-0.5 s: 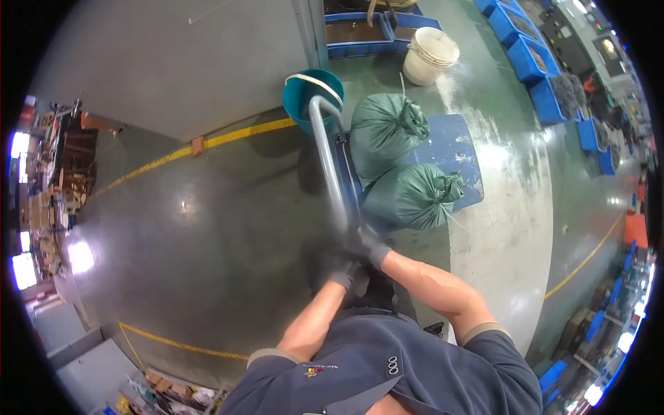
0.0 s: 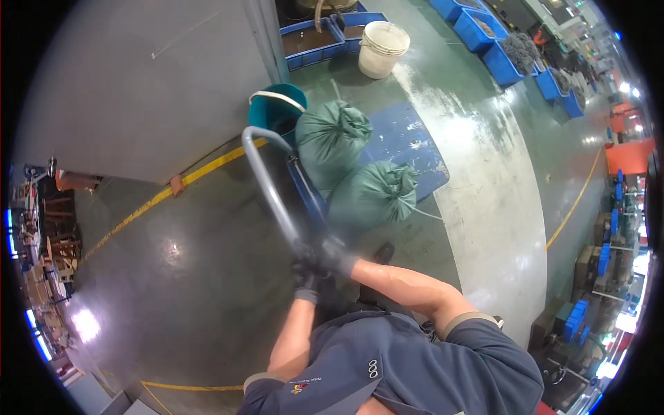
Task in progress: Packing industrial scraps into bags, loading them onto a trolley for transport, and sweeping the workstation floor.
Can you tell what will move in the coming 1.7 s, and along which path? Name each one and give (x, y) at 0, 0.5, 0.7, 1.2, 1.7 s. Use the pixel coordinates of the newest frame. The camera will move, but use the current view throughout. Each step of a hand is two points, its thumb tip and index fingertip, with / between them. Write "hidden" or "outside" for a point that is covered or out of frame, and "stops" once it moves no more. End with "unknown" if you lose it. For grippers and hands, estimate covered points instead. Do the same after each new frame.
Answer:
blue platform trolley with metal handle: (358, 178) (355, 174) (360, 172) (361, 177) (335, 182)
left hand: (315, 251)/(315, 245) (266, 244)/(265, 244) (254, 258)/(252, 255) (297, 252)/(291, 249) (323, 261)/(327, 259)
right hand: (307, 255)/(304, 243) (446, 243)/(443, 248) (462, 262)/(463, 268) (443, 259)/(444, 262) (360, 249)/(351, 237)

